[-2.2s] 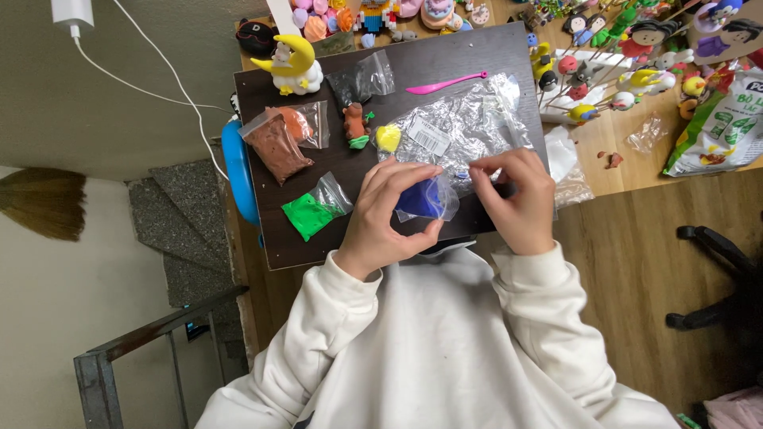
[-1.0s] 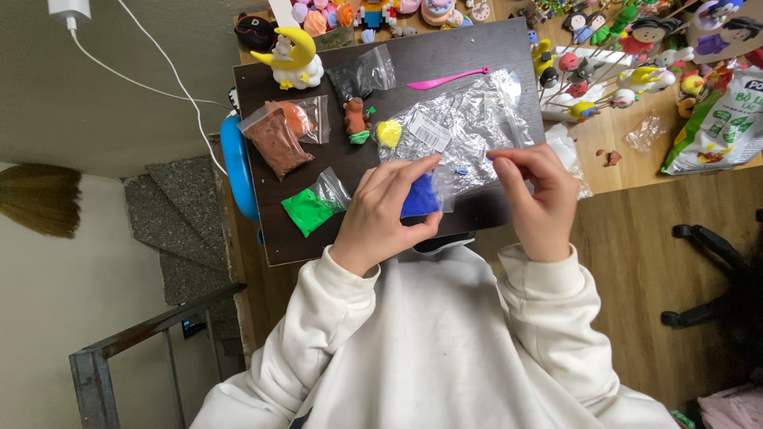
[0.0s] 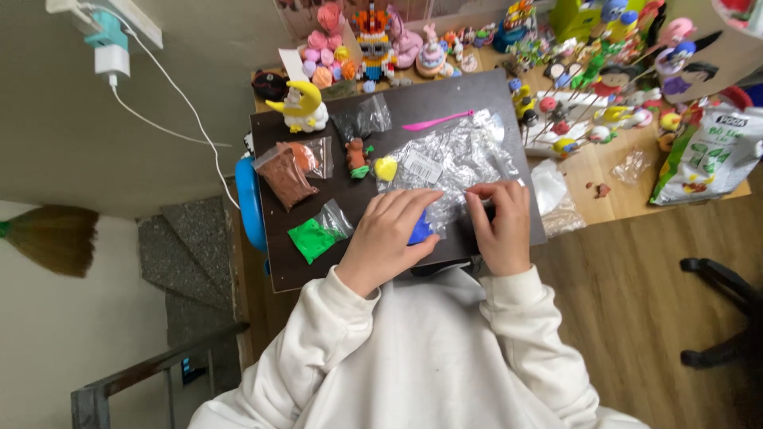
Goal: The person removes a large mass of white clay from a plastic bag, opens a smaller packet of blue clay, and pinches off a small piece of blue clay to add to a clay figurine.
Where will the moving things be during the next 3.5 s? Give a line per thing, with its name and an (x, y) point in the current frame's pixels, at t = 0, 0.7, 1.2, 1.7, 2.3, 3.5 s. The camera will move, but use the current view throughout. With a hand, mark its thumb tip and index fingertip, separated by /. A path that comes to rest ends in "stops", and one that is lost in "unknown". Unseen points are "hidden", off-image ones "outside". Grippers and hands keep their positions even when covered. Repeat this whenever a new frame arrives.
small bag of blue clay: (422, 229) (395, 235) stops
tiny piece of blue and white clay: (465, 192) (442, 207) (361, 170) (387, 164) (397, 165) (381, 181)
left hand: (432, 237)/(440, 193) (437, 203)/(434, 197) (360, 185)/(371, 168) (355, 182)/(365, 170) (391, 172)/(383, 156) (379, 183)/(398, 180)
right hand: (467, 195)/(469, 192) (451, 197)/(446, 185) (391, 157)/(396, 147) (400, 158)/(402, 151) (406, 160)/(419, 158) (393, 179)/(397, 165)

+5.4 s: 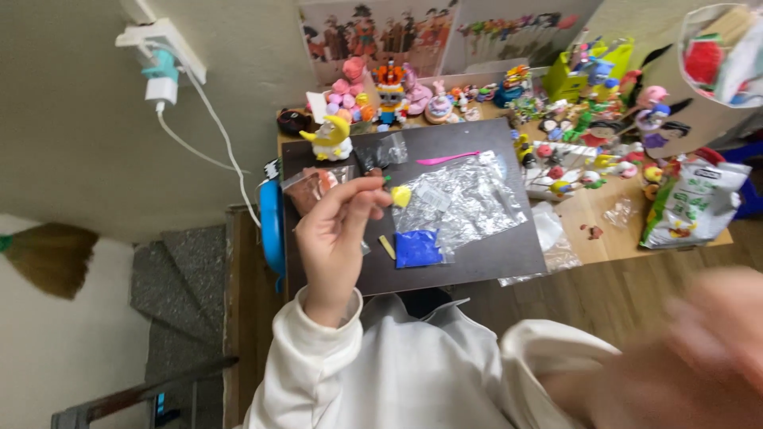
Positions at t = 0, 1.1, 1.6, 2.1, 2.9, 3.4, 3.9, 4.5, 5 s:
small bag of blue clay: (422, 248) (422, 248) (422, 248) (422, 248) (422, 248) (422, 248) (422, 248) (414, 250) (483, 172)
tiny piece of blue and white clay: (384, 191) (398, 218) (407, 218) (410, 216) (408, 204) (408, 198) (413, 198) (348, 188) (398, 164)
left hand: (371, 193)/(382, 186) (395, 215)/(394, 208) (404, 226)/(407, 207) (405, 215)/(408, 214) (401, 205)/(403, 200) (382, 191)/(391, 189) (406, 203)/(414, 188) (343, 185)/(349, 187) (399, 167)/(393, 163)
right hand: (685, 160)/(665, 121) (399, 219)/(397, 216) (407, 220)/(395, 221) (434, 204)/(431, 206) (413, 206)/(412, 198) (419, 201)/(415, 208) (417, 194)/(410, 207) (413, 269)/(424, 222) (474, 190)/(505, 148)

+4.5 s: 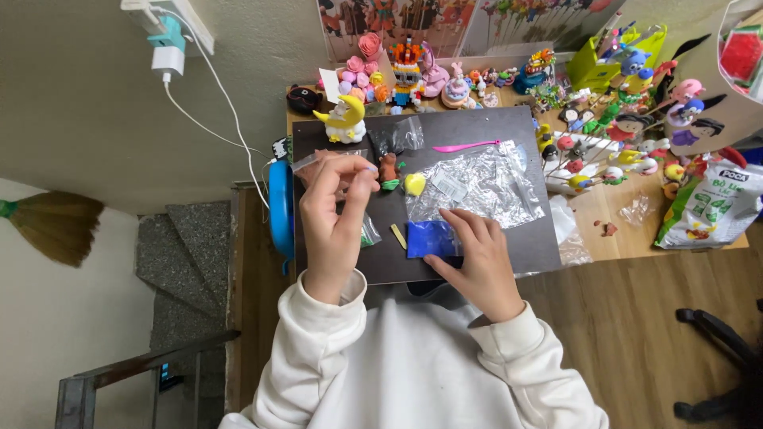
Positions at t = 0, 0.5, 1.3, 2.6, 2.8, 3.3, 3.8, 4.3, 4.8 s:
small bag of blue clay: (432, 238) (510, 159) (508, 121) stops
tiny piece of blue and white clay: (374, 173) (425, 149) (504, 169) (523, 180) (528, 187) (511, 176) (507, 189) (497, 200) (547, 188)
left hand: (370, 170)/(374, 171) (426, 152)/(420, 147) (502, 170)/(492, 176) (517, 173)/(516, 177) (519, 176)/(523, 189) (518, 181)/(510, 158) (506, 190)/(507, 186) (499, 207)/(514, 213) (484, 200)/(497, 194)
right hand: (429, 258)/(443, 210) (498, 179)/(535, 137) (511, 184)/(526, 155) (533, 188)/(529, 170) (526, 189)/(531, 171) (512, 171)/(493, 189) (511, 192)/(506, 162) (504, 206)/(496, 186) (558, 184)/(540, 225)

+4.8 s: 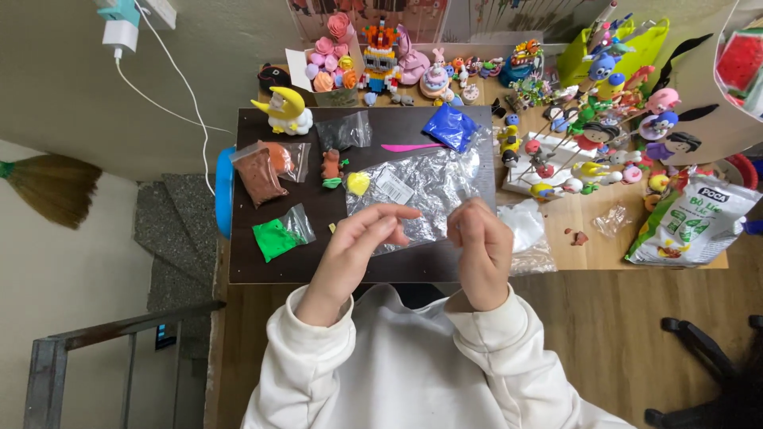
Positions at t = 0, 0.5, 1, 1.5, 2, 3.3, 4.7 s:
tiny piece of blue and white clay: (463, 210) (415, 222) (426, 230) (449, 209) (441, 217) (448, 208) (437, 209)
brown and green clay figurine: (331, 168) (331, 168) (331, 168) (331, 168) (331, 168) (330, 162) (325, 182)
left hand: (394, 219)/(415, 211) (410, 226)/(417, 211) (423, 237)/(431, 226) (426, 238)/(427, 197) (434, 239)/(432, 206) (330, 164)/(308, 144) (324, 194)/(300, 160)
right hand: (470, 208)/(455, 247) (417, 222)/(416, 219) (428, 228)/(423, 233) (444, 209)/(445, 197) (449, 213)/(436, 236) (452, 203)/(445, 236) (440, 206)/(433, 214)

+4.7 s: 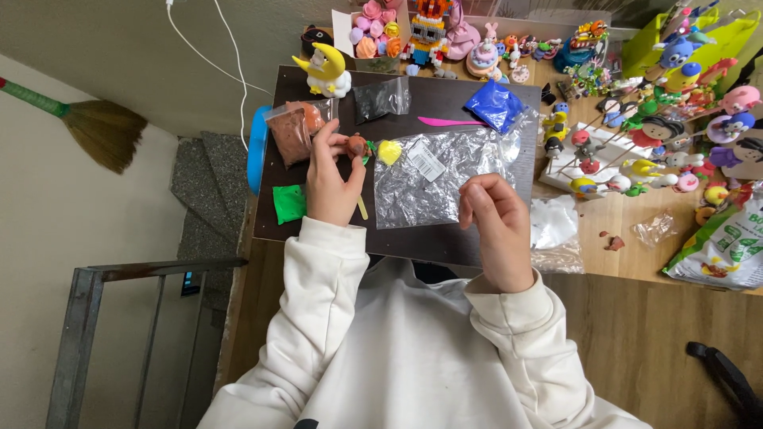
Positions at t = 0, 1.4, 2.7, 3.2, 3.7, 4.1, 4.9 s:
tiny piece of blue and white clay: (471, 187) (466, 182) (471, 189) (450, 194) (433, 194) (421, 208) (451, 202)
left hand: (356, 161)/(336, 123) (344, 152)/(351, 131) (340, 162)/(335, 125) (448, 203)/(457, 182) (440, 196)/(434, 187) (419, 191)/(408, 224) (447, 203)/(446, 192)
right hand: (474, 185)/(466, 192) (468, 184)/(460, 178) (473, 180)/(467, 187) (456, 186)/(445, 194) (476, 183)/(441, 184) (437, 209)/(429, 199) (462, 191)/(450, 195)

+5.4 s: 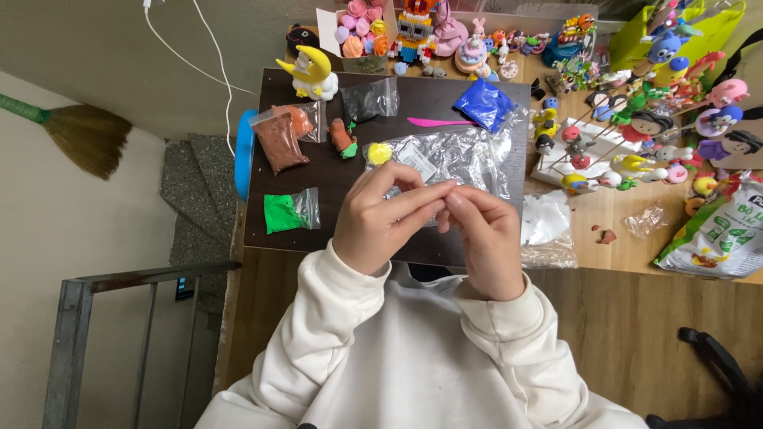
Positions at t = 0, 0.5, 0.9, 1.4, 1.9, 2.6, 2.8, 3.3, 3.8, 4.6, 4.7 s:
tiny piece of blue and white clay: (447, 197) (431, 186) (415, 182) (442, 203) (475, 194) (460, 195) (477, 181) (460, 155) (444, 168) (431, 170) (436, 171)
left hand: (439, 195)/(449, 182) (434, 189)/(430, 187) (420, 182)/(411, 190) (446, 206)/(451, 188) (446, 207)/(453, 188) (457, 199)/(468, 184) (472, 182)/(484, 170) (452, 162)/(466, 141) (440, 172)/(444, 159) (433, 172)/(435, 161) (431, 173)/(439, 164)
right hand: (452, 196)/(439, 197) (452, 196)/(440, 177) (457, 195)/(444, 182) (449, 200)/(429, 205) (480, 189)/(456, 215) (461, 192)/(449, 195) (482, 181)/(457, 190) (462, 158)/(449, 154) (450, 168)/(431, 167) (465, 173)/(442, 168) (466, 173)/(443, 170)

